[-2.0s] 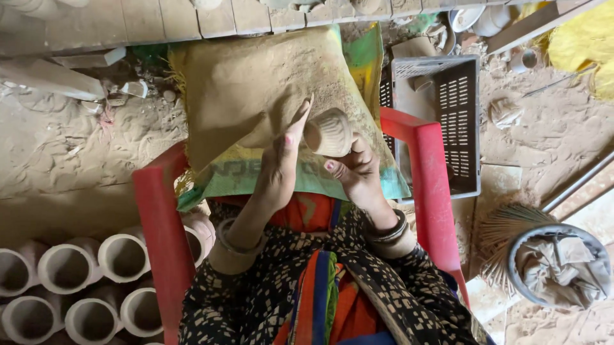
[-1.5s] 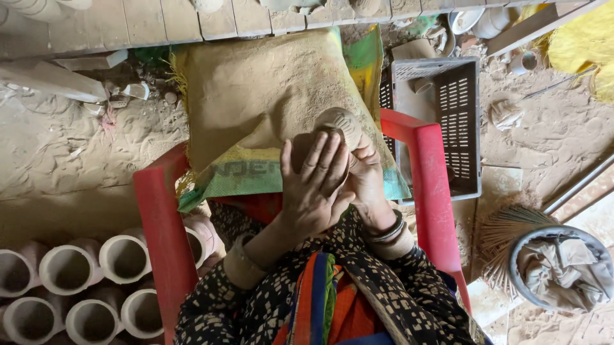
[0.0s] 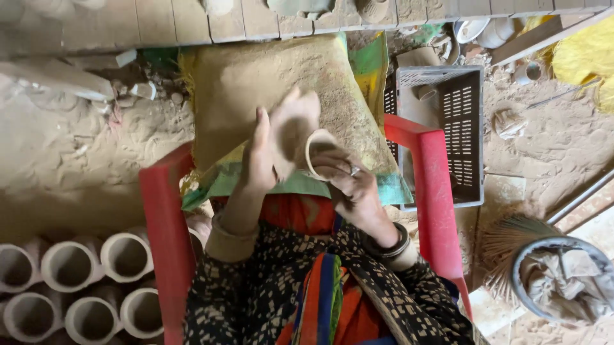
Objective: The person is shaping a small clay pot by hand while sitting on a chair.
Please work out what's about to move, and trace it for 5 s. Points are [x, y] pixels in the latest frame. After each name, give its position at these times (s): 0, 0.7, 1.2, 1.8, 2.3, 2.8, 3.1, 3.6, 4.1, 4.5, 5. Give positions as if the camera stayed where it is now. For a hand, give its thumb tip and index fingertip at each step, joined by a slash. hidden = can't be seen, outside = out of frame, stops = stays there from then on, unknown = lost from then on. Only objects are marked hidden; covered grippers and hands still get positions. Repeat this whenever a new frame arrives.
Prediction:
small clay pot: [323, 154] [329, 174] [329, 165] [347, 136] [350, 136] [354, 136] [356, 135] [329, 130] [349, 136] [367, 142] hidden
left hand: [257, 105]/[292, 80] [281, 126]/[335, 104] [329, 187]/[353, 136] [355, 114]/[346, 93] [407, 99]/[410, 73] [387, 90]/[391, 68] [373, 90]/[381, 83] [431, 135]/[448, 109] [429, 128]/[427, 94] [389, 98]/[394, 85] [414, 110]/[425, 83]
right hand: [326, 180]/[313, 169] [317, 195]/[343, 148] [315, 182]/[334, 135] [343, 139]/[341, 122] [369, 113]/[365, 115] [365, 123]/[355, 120] [358, 131]/[353, 120] [328, 138]/[325, 137] [347, 136]/[337, 139] [376, 133]/[373, 125] [376, 125]/[365, 125]

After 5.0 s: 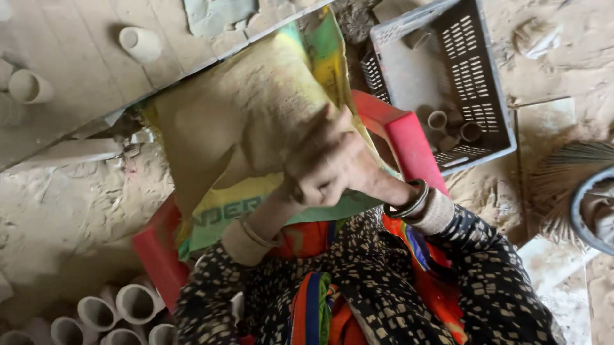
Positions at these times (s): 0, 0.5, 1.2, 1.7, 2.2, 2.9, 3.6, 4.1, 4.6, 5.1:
small clay pot: hidden hidden hidden [330, 146] [340, 136] [332, 158] [327, 156] [328, 148] [329, 138] [332, 160]
left hand: [330, 145]/[333, 114] [356, 164]/[366, 155] [338, 152]/[344, 119] [257, 105]/[277, 100] [267, 138]/[265, 103] [325, 158]/[305, 113] [321, 141]/[307, 95] [356, 179]/[354, 140] [238, 154]/[228, 100] [327, 179]/[304, 124]
right hand: [317, 149]/[312, 148] [322, 146]/[311, 137] [320, 147]/[312, 137] [344, 117]/[314, 122] [351, 100]/[314, 135] [320, 145]/[308, 138] [329, 132]/[306, 129] [322, 135]/[313, 133] [338, 101]/[304, 130] [311, 161]/[307, 123]

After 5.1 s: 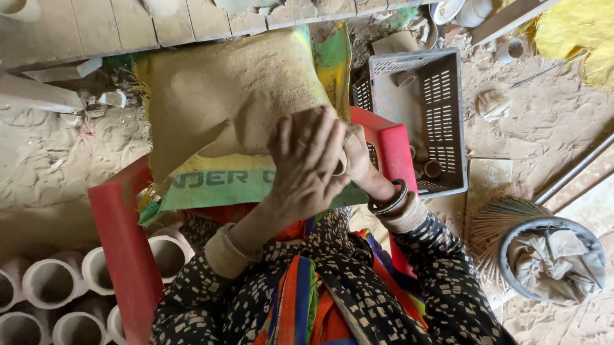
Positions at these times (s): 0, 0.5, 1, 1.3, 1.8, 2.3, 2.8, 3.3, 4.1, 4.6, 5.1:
small clay pot: [338, 161] [335, 162] [332, 163] [337, 153] [341, 147] [346, 139] [337, 122] [337, 134] [353, 143] [343, 144] [339, 135]
left hand: [340, 170]/[332, 115] [344, 157]/[337, 110] [285, 126]/[281, 84] [287, 146]/[286, 97] [343, 187]/[351, 144] [341, 156]/[341, 149] [343, 146]/[346, 131] [336, 161]/[343, 148] [344, 156]/[349, 138] [345, 166]/[347, 156] [354, 138]/[353, 124]
right hand: [320, 157]/[320, 124] [323, 153]/[321, 139] [344, 122]/[317, 131] [348, 124]/[314, 145] [342, 122]/[318, 125] [338, 152]/[352, 123] [347, 117]/[335, 106] [349, 108]/[328, 117] [369, 123]/[343, 115] [350, 123]/[330, 122] [353, 113]/[336, 122]

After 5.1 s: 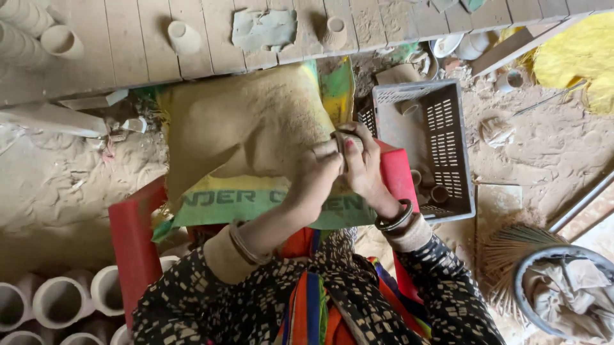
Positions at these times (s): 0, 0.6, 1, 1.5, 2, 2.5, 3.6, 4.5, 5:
small clay pot: [343, 150] [349, 156] [350, 155] [348, 160] [363, 147] [354, 151] [347, 149] [389, 109] [322, 147]
left hand: [357, 153]/[356, 139] [342, 166]/[348, 158] [360, 168]/[359, 144] [334, 173]/[343, 155] [359, 176]/[367, 179] [356, 177]/[361, 153] [345, 174]/[354, 158] [271, 141]/[279, 133] [255, 123]/[264, 133]
right hand: [357, 130]/[341, 138] [358, 136]/[340, 134] [358, 139]/[363, 129] [351, 148]/[340, 142] [375, 144]/[351, 131] [367, 139]/[350, 132] [348, 145]/[339, 133] [384, 115]/[382, 96] [355, 146]/[366, 120]

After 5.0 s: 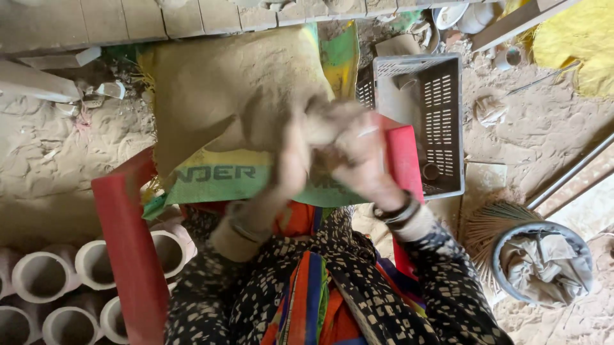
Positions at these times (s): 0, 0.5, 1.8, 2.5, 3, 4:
small clay pot: [324, 127] [345, 115] [364, 113] [360, 116] [358, 128] hidden
left hand: [250, 100]/[259, 111] [261, 116]/[267, 111] [325, 143]/[323, 104] [349, 142]/[351, 108] [308, 128]/[313, 82] [360, 144]/[362, 102]
right hand: [359, 127]/[375, 100] [355, 113]/[345, 93] [379, 89]/[348, 95] [385, 98]/[354, 98] [370, 100]/[339, 118] [336, 130]/[336, 112]

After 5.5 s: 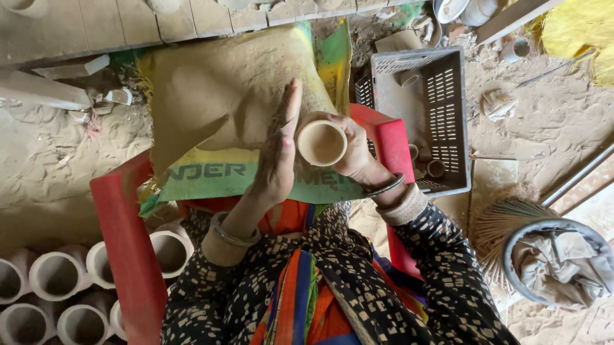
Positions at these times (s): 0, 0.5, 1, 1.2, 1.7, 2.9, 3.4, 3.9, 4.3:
small clay pot: [322, 143] [331, 146] [332, 145] [333, 145] [341, 128] [351, 137] [319, 120] [315, 125] [316, 137]
left hand: [287, 137]/[296, 87] [324, 140]/[318, 98] [346, 140]/[349, 100] [315, 120]/[320, 86] [291, 141]/[300, 95] [258, 120]/[264, 78] [297, 146]/[298, 103] [289, 133]/[310, 123] [310, 163]/[314, 157]
right hand: [336, 113]/[308, 122] [339, 117]/[316, 117] [328, 131]/[317, 118] [323, 145]/[323, 126] [355, 105]/[330, 105] [360, 118]/[321, 139] [345, 110]/[320, 100] [310, 153]/[319, 102] [321, 132]/[314, 119]

